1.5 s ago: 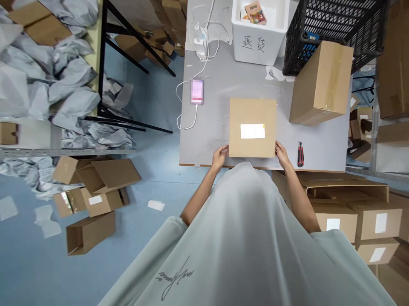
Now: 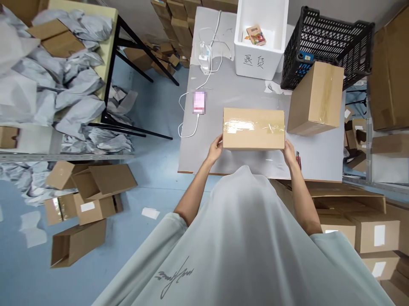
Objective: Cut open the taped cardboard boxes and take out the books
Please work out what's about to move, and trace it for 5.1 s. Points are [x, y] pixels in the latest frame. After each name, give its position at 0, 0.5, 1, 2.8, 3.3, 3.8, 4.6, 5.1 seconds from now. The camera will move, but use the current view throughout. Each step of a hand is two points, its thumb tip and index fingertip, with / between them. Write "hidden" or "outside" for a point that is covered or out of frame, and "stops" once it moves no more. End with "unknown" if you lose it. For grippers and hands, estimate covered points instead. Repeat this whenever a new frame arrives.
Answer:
small taped cardboard box: [254, 129] [252, 124] [247, 135] [257, 140] [255, 134] stops
large taped cardboard box: [318, 98] [318, 98] [318, 98] [318, 98] [318, 100] [324, 107] [323, 100] [330, 91]
left hand: [227, 142]/[227, 135] [231, 141]/[230, 136] [228, 145]/[227, 145] unknown
right hand: [283, 138]/[276, 136] [273, 143]/[271, 137] [271, 147]/[267, 146] [248, 157]/[242, 146] [324, 121]/[331, 118] [346, 111]/[350, 107] [341, 115]/[358, 100] [304, 148]/[313, 148]

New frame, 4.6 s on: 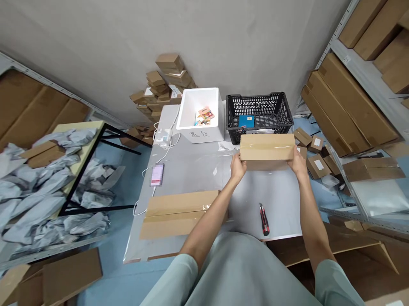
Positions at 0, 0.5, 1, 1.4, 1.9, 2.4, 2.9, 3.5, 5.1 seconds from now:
small taped cardboard box: [182, 214] [182, 214] [184, 216] [181, 223] [178, 225] [179, 225] [178, 224] [183, 219] [221, 210]
large taped cardboard box: [267, 150] [271, 141] stops
red and black utility knife: [264, 219] [264, 219] [245, 215] [189, 227] [161, 228] [157, 232] [155, 231] [184, 221] [245, 209]
left hand: [246, 162]/[243, 152] [180, 191]/[176, 183] [157, 225]/[154, 199] [158, 242]/[160, 208] [152, 242]/[164, 213] [154, 242]/[163, 214] [153, 242]/[163, 214] [150, 239]/[165, 211] [191, 206]/[196, 199]
right hand: [286, 162]/[296, 145] [266, 201]/[279, 197] [241, 216]/[249, 217] [194, 241]/[196, 223] [168, 231]/[170, 222] [167, 236]/[164, 227] [164, 235]/[161, 228] [190, 224]/[185, 222] [239, 213]/[248, 204]

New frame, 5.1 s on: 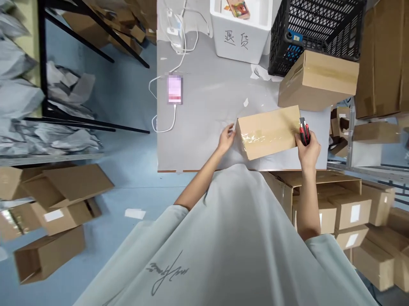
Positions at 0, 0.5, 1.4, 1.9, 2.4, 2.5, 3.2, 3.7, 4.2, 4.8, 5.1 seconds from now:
small taped cardboard box: [268, 133] [266, 131] [267, 132] [267, 131] [274, 124] [274, 122] [245, 137] [238, 140] stops
red and black utility knife: [304, 132] [264, 142] [245, 145] [246, 152] [272, 166] [288, 165] [284, 140] [283, 146] [277, 149] stops
left hand: [237, 124]/[236, 121] [241, 122]/[241, 115] [241, 122]/[242, 116] [240, 123]/[241, 118] [244, 125]/[240, 120] [244, 125]/[240, 121] [215, 120]/[210, 117] [267, 141]/[267, 133] stops
right hand: [297, 135]/[302, 130] [261, 149]/[266, 137] [248, 155]/[248, 141] [255, 170]/[250, 154] [277, 176]/[277, 165] [293, 172]/[294, 163] [285, 146]/[281, 145] [283, 152]/[282, 142] [277, 156]/[279, 145] stops

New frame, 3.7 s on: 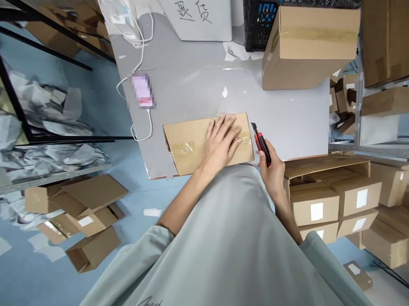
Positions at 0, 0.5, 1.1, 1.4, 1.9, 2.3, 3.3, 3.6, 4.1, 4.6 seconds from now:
small taped cardboard box: [208, 144] [206, 143] [204, 142] [205, 142] [207, 140] [212, 142] [236, 134] [218, 136] [216, 141] [211, 141]
red and black utility knife: [261, 144] [255, 148] [255, 148] [254, 145] [256, 160] [274, 134] [278, 124] [246, 132] [214, 144] [213, 141]
left hand: [241, 140]/[242, 129] [240, 140]/[243, 129] [241, 140]/[243, 128] [241, 141]/[243, 128] [240, 141]/[243, 127] [203, 141]/[190, 120] [206, 132]/[209, 134] [203, 153]/[194, 127] [206, 158]/[204, 134] [204, 158]/[204, 134]
right hand: [261, 151]/[262, 137] [255, 156]/[258, 142] [254, 158]/[257, 143] [253, 156]/[256, 141] [258, 179]/[258, 161] [267, 140]/[268, 145] [274, 132]/[278, 122] [243, 140]/[243, 126] [214, 147]/[213, 139] [214, 145]/[213, 137]

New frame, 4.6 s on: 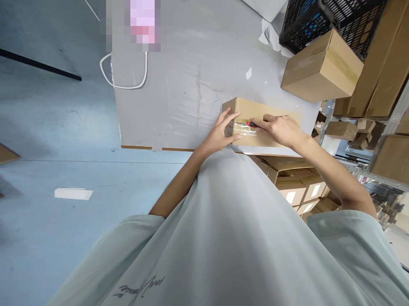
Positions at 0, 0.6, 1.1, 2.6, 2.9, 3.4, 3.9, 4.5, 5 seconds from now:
small taped cardboard box: [262, 124] [267, 125] [261, 125] [271, 130] [272, 134] stops
red and black utility knife: [254, 124] [262, 126] [305, 133] [301, 127] [300, 131] [299, 134] [271, 149] [251, 144] [249, 148]
left hand: [243, 138]/[239, 114] [241, 134]/[235, 111] [242, 133]/[231, 109] unknown
right hand: [258, 128]/[251, 120] [277, 129]/[264, 125] [307, 133]/[300, 131] [298, 134]/[302, 124] [298, 137]/[302, 127] [298, 139]/[301, 128] [269, 156]/[273, 140] [250, 155]/[254, 137] [252, 169]/[252, 148]

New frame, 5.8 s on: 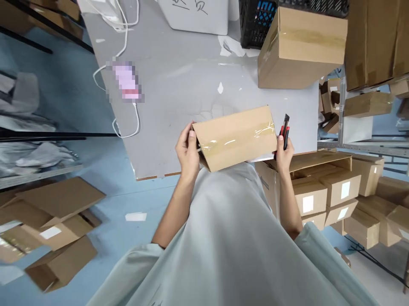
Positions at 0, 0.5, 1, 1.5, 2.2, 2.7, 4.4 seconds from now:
small taped cardboard box: [235, 138] [214, 136] [216, 138] [215, 141] [214, 142] [222, 141] [225, 130]
red and black utility knife: [284, 133] [264, 134] [263, 139] [261, 147] [260, 144] [280, 149] [268, 146]
left hand: [193, 131]/[193, 121] [220, 112]/[215, 101] [250, 118]/[250, 112] [252, 120]/[252, 115] [256, 115]/[254, 115] [246, 113]/[245, 106] [172, 125]/[178, 122]
right hand: [281, 135]/[277, 140] [256, 140]/[257, 145] [260, 144]/[257, 144] [260, 153]/[259, 141] [259, 157]/[260, 141] [275, 156]/[277, 145] [260, 120]/[263, 115]

